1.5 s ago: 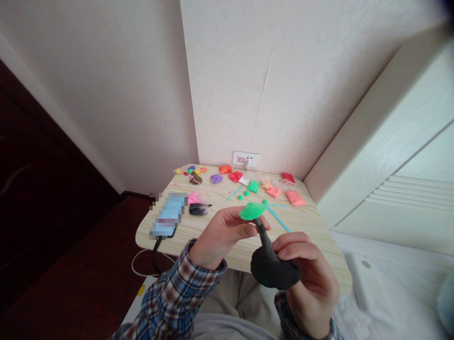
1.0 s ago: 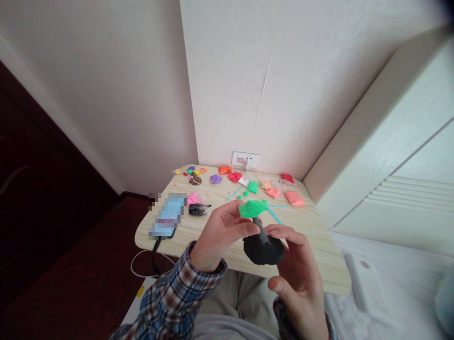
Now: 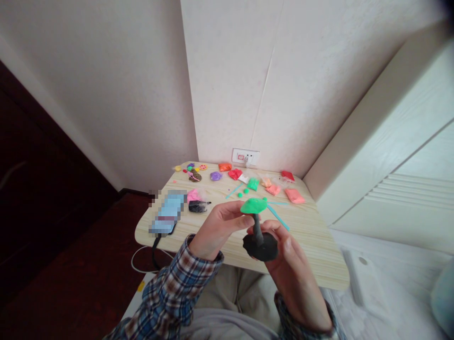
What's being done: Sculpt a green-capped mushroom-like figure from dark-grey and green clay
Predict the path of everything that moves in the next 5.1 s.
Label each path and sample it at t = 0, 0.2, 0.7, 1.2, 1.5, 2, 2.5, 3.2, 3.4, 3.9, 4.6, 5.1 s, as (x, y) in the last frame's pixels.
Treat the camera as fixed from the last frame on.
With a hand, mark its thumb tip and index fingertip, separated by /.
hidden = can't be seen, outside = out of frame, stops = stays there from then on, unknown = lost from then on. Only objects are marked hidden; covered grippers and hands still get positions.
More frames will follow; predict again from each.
dark-grey clay mushroom with green cap: (258, 233) (251, 222) (248, 228) (246, 227) (249, 223) (245, 224) stops
plastic bag of dark-grey clay: (199, 207) (199, 207) (199, 207) (201, 208) (202, 208) (216, 220) (218, 238) (222, 241) (224, 239) (224, 244) (202, 225) (199, 221)
small strip of dark-grey clay: hidden hidden hidden hidden hidden hidden hidden hidden hidden hidden (305, 223) (271, 238)
left hand: (257, 218)/(259, 217) (256, 217)/(254, 211) (251, 215)/(253, 212) (214, 220)/(217, 207) (206, 213)/(208, 202) (215, 212)/(219, 215) (224, 218)/(228, 230) (233, 234)/(226, 219) (237, 258)/(230, 225) (231, 245)/(229, 237) (211, 228)/(207, 216) (209, 224)/(212, 208)
right hand: (282, 235)/(261, 230) (266, 238)/(260, 220) (264, 232)/(254, 228) (254, 224)/(250, 220) (259, 224)/(256, 220) (250, 231)/(244, 222) (236, 238)/(234, 235) (235, 248)/(233, 243) (240, 244)/(237, 239) (231, 248)/(231, 240) (294, 225)/(291, 222) (273, 235)/(264, 240)

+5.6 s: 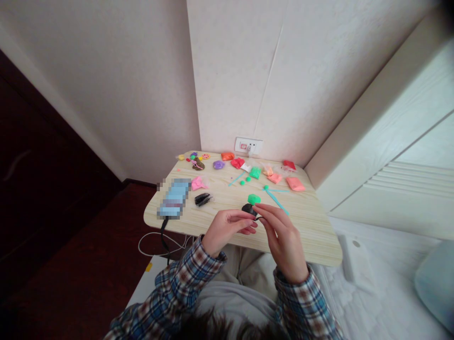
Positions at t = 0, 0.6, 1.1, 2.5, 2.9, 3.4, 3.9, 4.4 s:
dark-grey clay mushroom with green cap: (251, 204) (251, 204) (251, 206) (257, 214) (256, 215) (257, 214) (256, 210) (257, 208)
small strip of dark-grey clay: (256, 219) (242, 214) hidden (239, 201) (243, 201) (239, 201) (234, 204) hidden
left hand: (257, 222)/(256, 220) (245, 212)/(244, 210) (233, 203)/(231, 205) (243, 202)/(239, 202) (244, 204)/(242, 199) (246, 204)/(242, 207) (238, 207)/(238, 197) (235, 204)/(233, 200)
right hand: (262, 219)/(251, 208) (255, 227)/(253, 203) (247, 215)/(248, 206) (256, 222)/(246, 221) (256, 222)/(245, 222) (257, 221)/(246, 220) (254, 214)/(247, 214) (255, 212)/(249, 212)

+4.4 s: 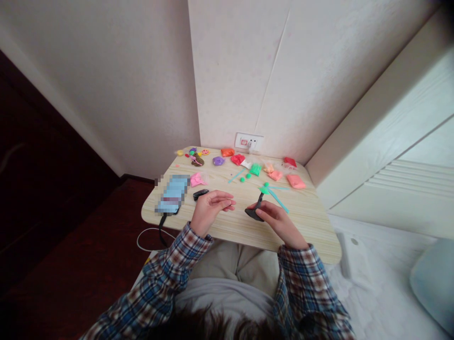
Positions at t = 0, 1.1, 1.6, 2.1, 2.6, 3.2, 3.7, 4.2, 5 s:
teal plastic sculpting knife: (279, 200) (274, 194) (275, 196) (284, 208) (297, 209) (247, 215) (237, 215) stops
left hand: (235, 201)/(233, 197) (232, 212)/(237, 211) (234, 218)/(238, 214) (233, 215)/(236, 212) (235, 215)/(236, 215) (228, 225)/(235, 216) (225, 235)/(234, 224) (228, 236)/(237, 225) (225, 229)/(235, 216)
right hand: (255, 210)/(250, 209) (280, 190)/(277, 187) (280, 198)/(281, 199) (287, 208)/(290, 215) (297, 212)/(300, 215) (252, 220)/(251, 223) (246, 220)/(241, 226) (246, 218)/(243, 222) (246, 218)/(243, 221)

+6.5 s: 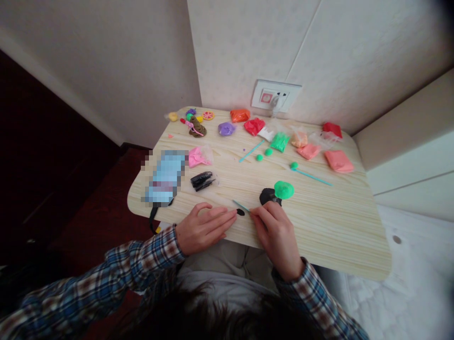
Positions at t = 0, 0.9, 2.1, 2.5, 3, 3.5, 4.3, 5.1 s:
dark-grey clay mushroom with green cap: (275, 195) (275, 195) (274, 196) (290, 201) (316, 263) (319, 284) (325, 311) (314, 276)
small strip of dark-grey clay: (240, 212) (240, 212) (253, 199) (263, 199) (286, 228) (295, 232) (305, 237) (306, 227)
teal plastic sculpting knife: (246, 210) (244, 216) (341, 218) stops
left hand: (226, 233)/(238, 221) (230, 240)/(244, 231) (260, 207)/(251, 199) (272, 207)/(261, 197) (302, 238)/(286, 222) (321, 252)/(278, 218) (325, 265)/(285, 219) (310, 240)/(276, 209)
right hand: (255, 215)/(250, 222) (255, 218)/(249, 224) (272, 198)/(269, 189) (281, 206)/(275, 203) (307, 266)/(295, 245) (314, 284)/(299, 255) (323, 312)/(298, 270) (302, 293)/(298, 247)

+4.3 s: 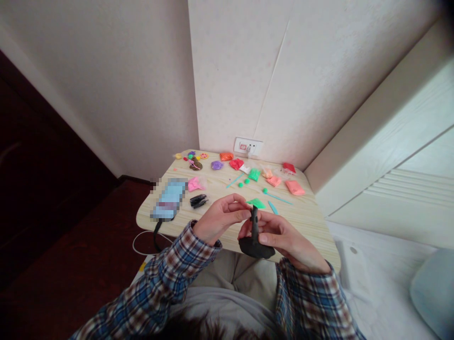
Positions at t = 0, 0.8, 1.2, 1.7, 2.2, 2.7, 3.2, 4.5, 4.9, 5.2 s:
dark-grey clay mushroom with green cap: (255, 232) (249, 217) (253, 229) (257, 229) (257, 224) (252, 232) (260, 216) (263, 225) (266, 222) (262, 223)
left hand: (256, 215)/(247, 208) (250, 207)/(240, 199) (251, 207)/(241, 202) (259, 218)/(245, 205) (259, 216)/(249, 196) (255, 213)/(250, 195) (260, 210)/(257, 206) (268, 220)/(271, 211) (263, 218)/(267, 211) (258, 210)/(263, 205)
right hand: (257, 238)/(253, 233) (250, 233)/(252, 219) (256, 224)/(252, 234) (272, 217)/(249, 226) (259, 234)/(252, 225) (253, 233)/(241, 235) (258, 224)/(255, 221) (261, 230)/(257, 223) (263, 227)/(261, 219) (260, 228)/(257, 221)

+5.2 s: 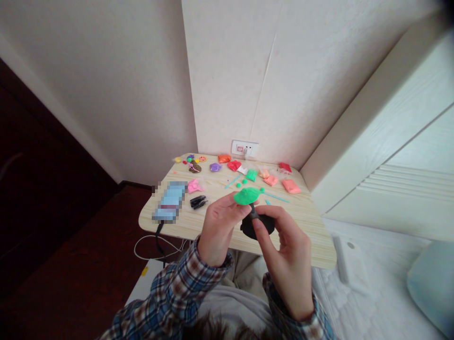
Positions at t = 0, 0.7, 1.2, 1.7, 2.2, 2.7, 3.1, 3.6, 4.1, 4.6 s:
dark-grey clay mushroom with green cap: (254, 214) (251, 224) (243, 221) stops
left hand: (251, 203)/(256, 199) (247, 206)/(260, 215) (247, 206)/(253, 210) (244, 208)/(250, 214) (244, 208)/(247, 212) (241, 207)/(245, 212) (238, 208)/(245, 211) (241, 209)/(247, 211) (245, 212)/(250, 215) (240, 206)/(249, 210)
right hand: (254, 221)/(252, 215) (251, 226)/(248, 226) (245, 241)/(245, 223) (249, 238)/(247, 227) (256, 238)/(248, 220) (261, 229)/(249, 223) (246, 250)/(245, 225) (252, 246)/(244, 225) (253, 245)/(245, 226) (260, 241)/(241, 223)

